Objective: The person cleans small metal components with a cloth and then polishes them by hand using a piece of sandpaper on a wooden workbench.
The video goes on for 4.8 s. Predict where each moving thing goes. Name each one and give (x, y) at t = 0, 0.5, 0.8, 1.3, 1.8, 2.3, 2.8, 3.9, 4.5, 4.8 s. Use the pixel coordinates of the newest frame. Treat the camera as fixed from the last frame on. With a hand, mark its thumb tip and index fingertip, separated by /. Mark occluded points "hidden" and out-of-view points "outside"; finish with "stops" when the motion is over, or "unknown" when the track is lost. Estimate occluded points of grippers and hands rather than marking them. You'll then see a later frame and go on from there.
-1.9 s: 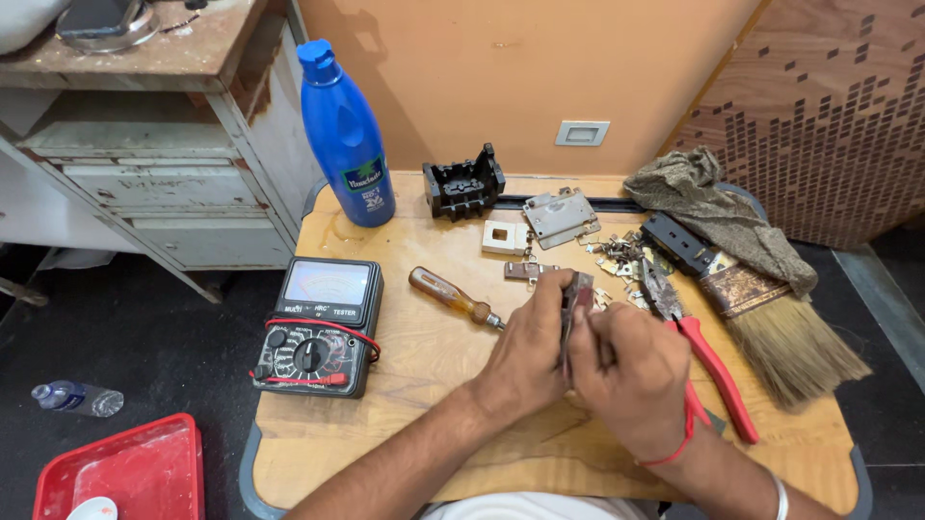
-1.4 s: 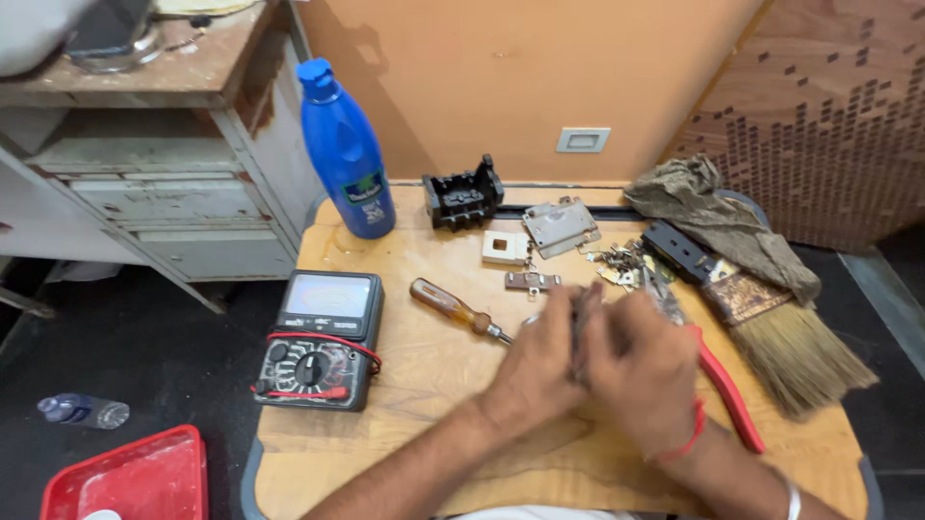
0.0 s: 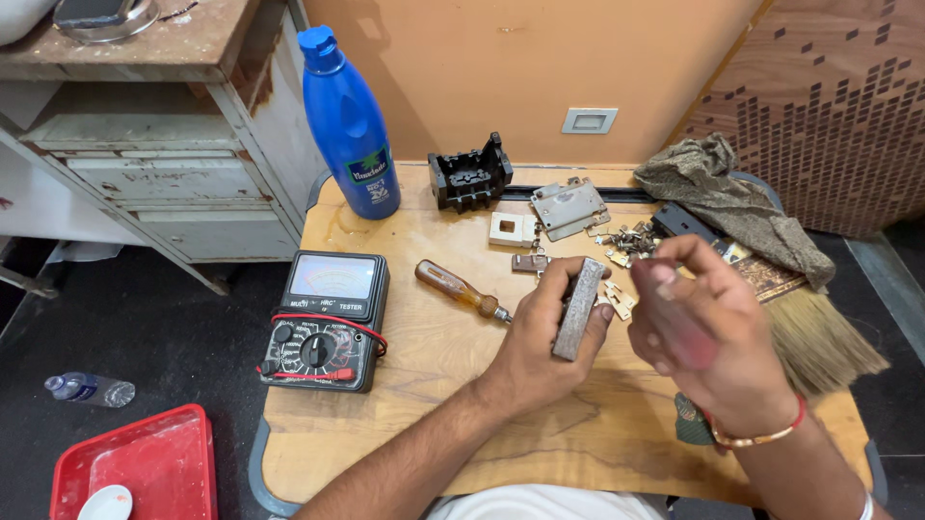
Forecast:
gray E-shaped metal core: (578, 309) (571, 308) (572, 309) (574, 311) (576, 314) (579, 325) (578, 337) (585, 330) (522, 357) (505, 360)
folded reddish sandpaper: (673, 315) (682, 298) (667, 301) (640, 299) (585, 317) (621, 327) (587, 333) (593, 339) (639, 281) (591, 338)
left hand: (609, 311)/(599, 272) (601, 312)/(584, 277) (601, 315)/(585, 278) (603, 318)/(587, 283) (591, 324)/(571, 273) (605, 334)/(580, 288) (604, 340)/(583, 290) (609, 349)/(581, 307) (561, 381)/(510, 331) (532, 383)/(490, 302)
right hand: (672, 275)/(664, 270) (680, 271)/(655, 276) (675, 266)/(645, 265) (643, 281)/(639, 256) (603, 318)/(609, 305) (627, 317)/(618, 293) (592, 314)/(593, 285) (595, 340)/(599, 318) (639, 291)/(625, 285) (578, 378)/(591, 357)

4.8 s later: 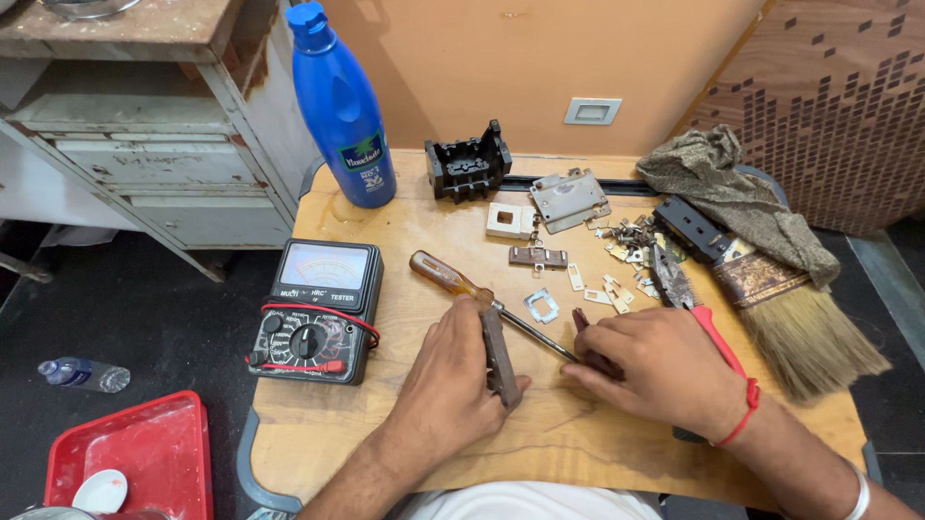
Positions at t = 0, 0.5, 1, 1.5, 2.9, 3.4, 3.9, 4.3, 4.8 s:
gray E-shaped metal core: (499, 357) (502, 365) (524, 364) (597, 360) (586, 339) (582, 328) (584, 331) (585, 338) (583, 343)
folded reddish sandpaper: (587, 335) (574, 293) (596, 265) (651, 288) (587, 322) (602, 361) (598, 369) (599, 352) (595, 328)
amber-handled screwdriver: (474, 293) (465, 280) (461, 265) stops
left hand: (526, 380)/(484, 296) (536, 411)/(497, 328) (544, 414)/(511, 298) (605, 412)/(585, 306) (588, 384)/(568, 291) (587, 389)/(565, 288) (585, 394)/(571, 296) stops
right hand: (573, 375)/(587, 353) (562, 316)/(584, 315) (576, 283)/(592, 278) (658, 303)/(648, 289) (592, 336)/(579, 317) (597, 361)/(582, 356) (602, 370)/(587, 364) (599, 356)/(588, 348) (599, 339)/(591, 335)

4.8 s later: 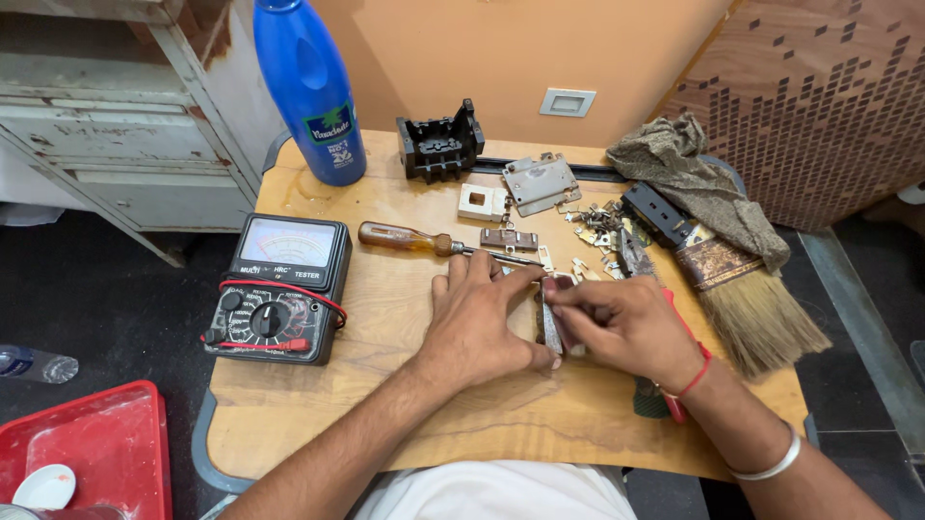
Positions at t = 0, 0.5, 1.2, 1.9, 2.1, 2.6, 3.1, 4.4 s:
gray E-shaped metal core: (549, 322) (551, 309) (548, 310) (552, 309) (548, 309) (529, 313) (519, 318) (529, 316)
folded reddish sandpaper: (561, 308) (568, 344) (568, 348) (578, 355) (620, 295) (548, 320) (535, 310) (553, 296)
left hand: (550, 369)/(538, 276) (549, 370)/(535, 272) (549, 370)/(534, 271) (546, 368)/(535, 273) (533, 356)/(526, 251) (529, 338)/(517, 315) stops
right hand: (565, 317)/(557, 314) (553, 335)/(542, 340) (552, 341)/(544, 342) (574, 348)/(578, 358) (619, 293)/(607, 286) (552, 326)/(543, 307) (538, 311)/(536, 299) (549, 317)/(551, 306)

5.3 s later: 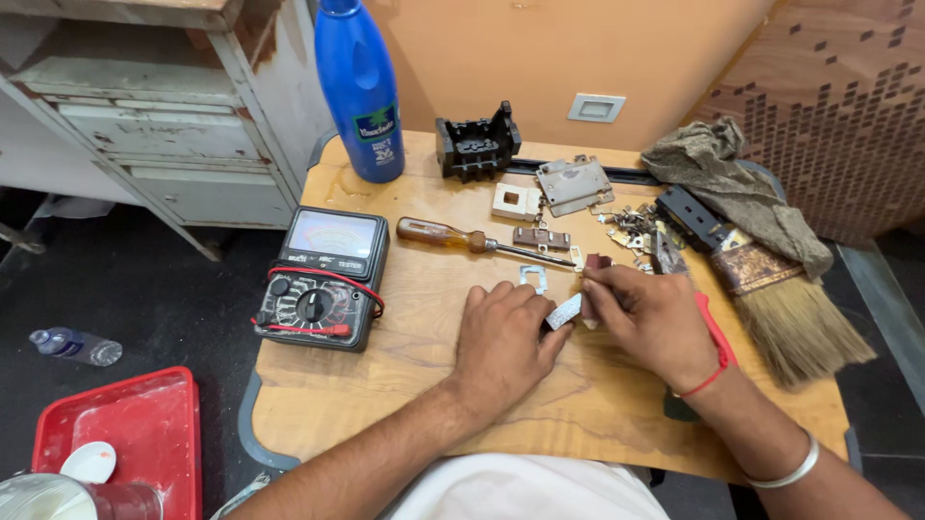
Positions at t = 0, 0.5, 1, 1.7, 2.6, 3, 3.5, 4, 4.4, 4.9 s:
folded reddish sandpaper: (594, 283) (567, 313) (594, 289) (571, 320) (602, 292) (611, 292) (595, 302) (591, 289) (586, 302) (590, 286)
right hand: (579, 299)/(578, 300) (572, 310)/(571, 296) (585, 306)/(586, 310) (584, 319)/(577, 312) (589, 309)/(584, 298) (608, 299)/(605, 298) (601, 316)/(590, 292) (582, 310)/(581, 298) (580, 322)/(582, 309) (585, 311)/(583, 298)

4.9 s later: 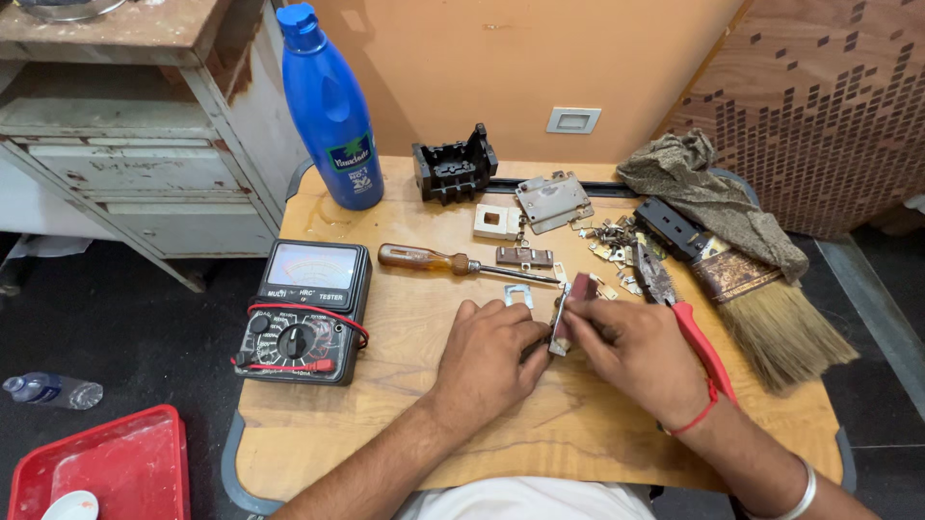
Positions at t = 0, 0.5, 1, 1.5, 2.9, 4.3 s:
gray E-shaped metal core: (561, 318) (560, 316) (564, 325) (563, 316) (556, 313) (579, 300)
folded reddish sandpaper: (577, 303) (573, 286) (572, 341) (564, 334) (567, 318) (701, 287)
left hand: (545, 353)/(543, 342) (543, 351)/(542, 338) (547, 352)/(541, 344) (548, 353)/(542, 344) (546, 348)/(540, 341) (576, 342)/(552, 280)
right hand: (573, 329)/(571, 316) (575, 303)/(575, 294) (572, 362)/(568, 344) (566, 365)/(562, 347) (566, 346)/(564, 328) (716, 279)/(687, 273)

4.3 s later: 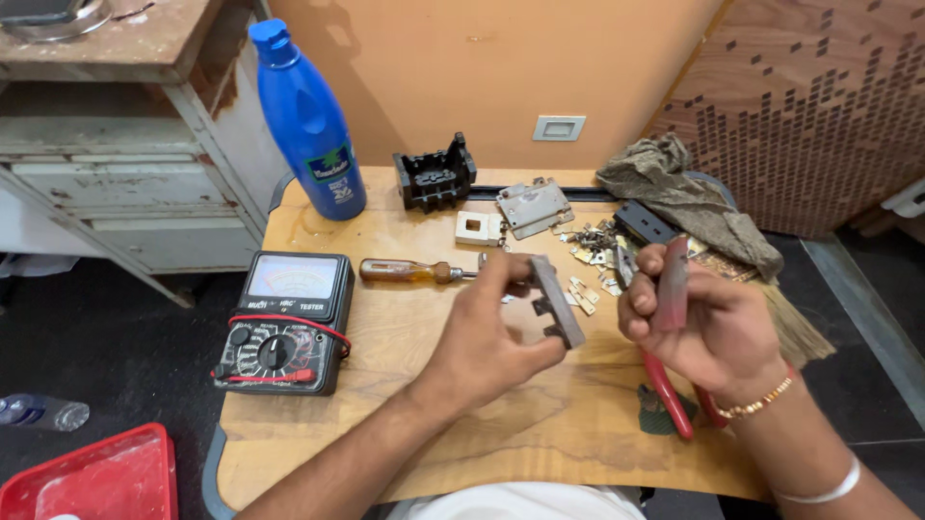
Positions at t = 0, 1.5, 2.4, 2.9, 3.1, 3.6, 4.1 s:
gray E-shaped metal core: (555, 302) (528, 292) (544, 310) (544, 318) (534, 302) (540, 320) (533, 298)
folded reddish sandpaper: (672, 286) (594, 327) (558, 263) (564, 268) (527, 311) (548, 269) (517, 321)
left hand: (553, 343)/(528, 283) (480, 240)/(559, 235) (478, 257)/(573, 260) (475, 255)/(577, 283) (453, 261)/(562, 281) (458, 249)/(574, 270) (436, 251)/(569, 270)
right hand: (686, 278)/(658, 273) (613, 315)/(613, 307) (552, 277)/(563, 272) (555, 288)/(566, 290) (536, 308)/(543, 299) (541, 289)/(553, 288) (521, 321)/(524, 323)

